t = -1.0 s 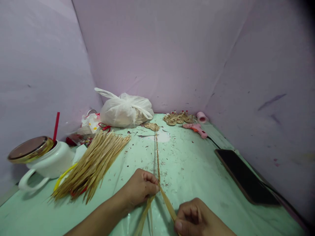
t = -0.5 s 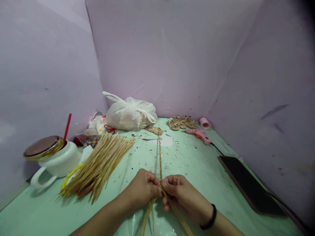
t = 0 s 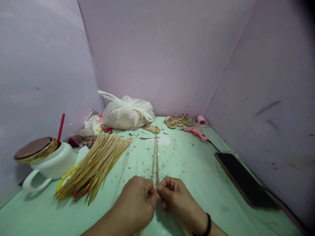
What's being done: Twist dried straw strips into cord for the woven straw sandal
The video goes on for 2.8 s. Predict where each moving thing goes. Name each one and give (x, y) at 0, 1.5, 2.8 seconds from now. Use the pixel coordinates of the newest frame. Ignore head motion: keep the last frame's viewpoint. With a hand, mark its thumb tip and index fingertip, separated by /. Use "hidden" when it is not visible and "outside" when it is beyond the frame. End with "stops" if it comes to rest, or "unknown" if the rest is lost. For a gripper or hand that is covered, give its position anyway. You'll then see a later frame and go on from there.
left hand: (154, 195)/(153, 205) (156, 196)/(155, 199) (162, 185)/(159, 192)
right hand: (156, 188)/(160, 192) (157, 209)/(161, 218) (155, 191)/(160, 192)

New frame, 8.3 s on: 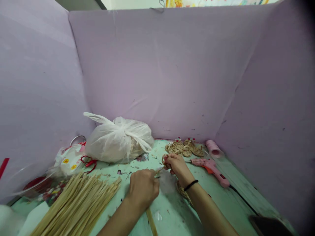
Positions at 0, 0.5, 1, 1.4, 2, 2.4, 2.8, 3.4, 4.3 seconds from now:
braided straw cord with loose ends: (161, 170) (153, 172) (155, 173) (156, 173) (155, 158) (156, 162) (157, 163) (158, 163) (157, 167)
left hand: (153, 179)/(153, 181) (145, 167)/(146, 172) (149, 172)/(151, 178) (150, 173)/(150, 180) (152, 161)/(152, 162) (153, 167)/(153, 169) (154, 168)/(153, 169) (153, 167)/(154, 170) (156, 168)/(154, 167)
right hand: (165, 160)/(165, 160) (151, 171)/(158, 167) (156, 177)/(160, 180) (161, 176)/(163, 175) (158, 155)/(157, 158) (159, 159)/(157, 158) (162, 166)/(160, 168) (168, 164)/(166, 165) (157, 167)/(158, 168)

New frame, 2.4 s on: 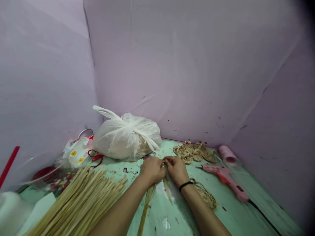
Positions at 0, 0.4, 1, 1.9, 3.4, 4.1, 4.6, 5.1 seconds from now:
left hand: (160, 169)/(160, 170) (161, 169)/(160, 171) (161, 169)/(161, 172) (165, 170)/(162, 169) (169, 185)/(167, 182) (163, 171)/(163, 172) (164, 170)/(162, 168) (165, 170)/(163, 169)
right hand: (167, 161)/(165, 159) (171, 169)/(168, 170) (177, 167)/(174, 168) (166, 169)/(167, 171) (165, 170)/(168, 172) (167, 173)/(167, 174) (169, 172)/(167, 173) (168, 171)/(170, 176)

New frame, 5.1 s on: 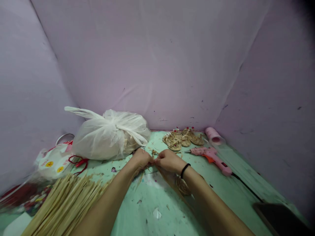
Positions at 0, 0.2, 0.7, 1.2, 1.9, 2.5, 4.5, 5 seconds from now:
right hand: (157, 162)/(159, 167) (155, 165)/(155, 166) (158, 160)/(155, 161) (155, 163)/(157, 164) (155, 163)/(156, 163) (158, 163)/(155, 164) (113, 167)/(115, 172) (83, 162)/(86, 170)

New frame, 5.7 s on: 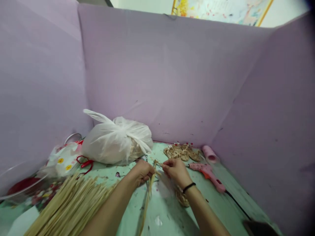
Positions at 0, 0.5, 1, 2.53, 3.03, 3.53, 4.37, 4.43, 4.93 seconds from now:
single dried straw strip: (164, 160) (161, 175) (159, 176) (166, 185) (166, 194) (166, 204) (133, 220) (132, 221) hidden
left hand: (156, 173)/(152, 172) (158, 172)/(154, 173) (157, 174)/(154, 175) (152, 168)/(153, 170) unknown

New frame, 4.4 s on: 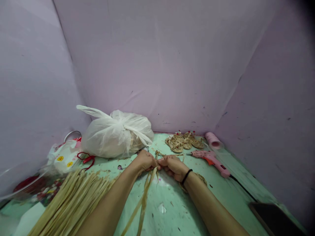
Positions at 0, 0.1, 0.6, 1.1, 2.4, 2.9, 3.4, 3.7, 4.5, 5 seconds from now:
right hand: (158, 164)/(160, 166) (158, 164)/(160, 167) (160, 166)/(160, 165) (160, 165)/(163, 165) (157, 168)/(157, 171) (158, 167)/(159, 166) (160, 167)/(160, 167) (161, 168)/(162, 167) (160, 169)/(159, 168) (163, 175)/(160, 179)

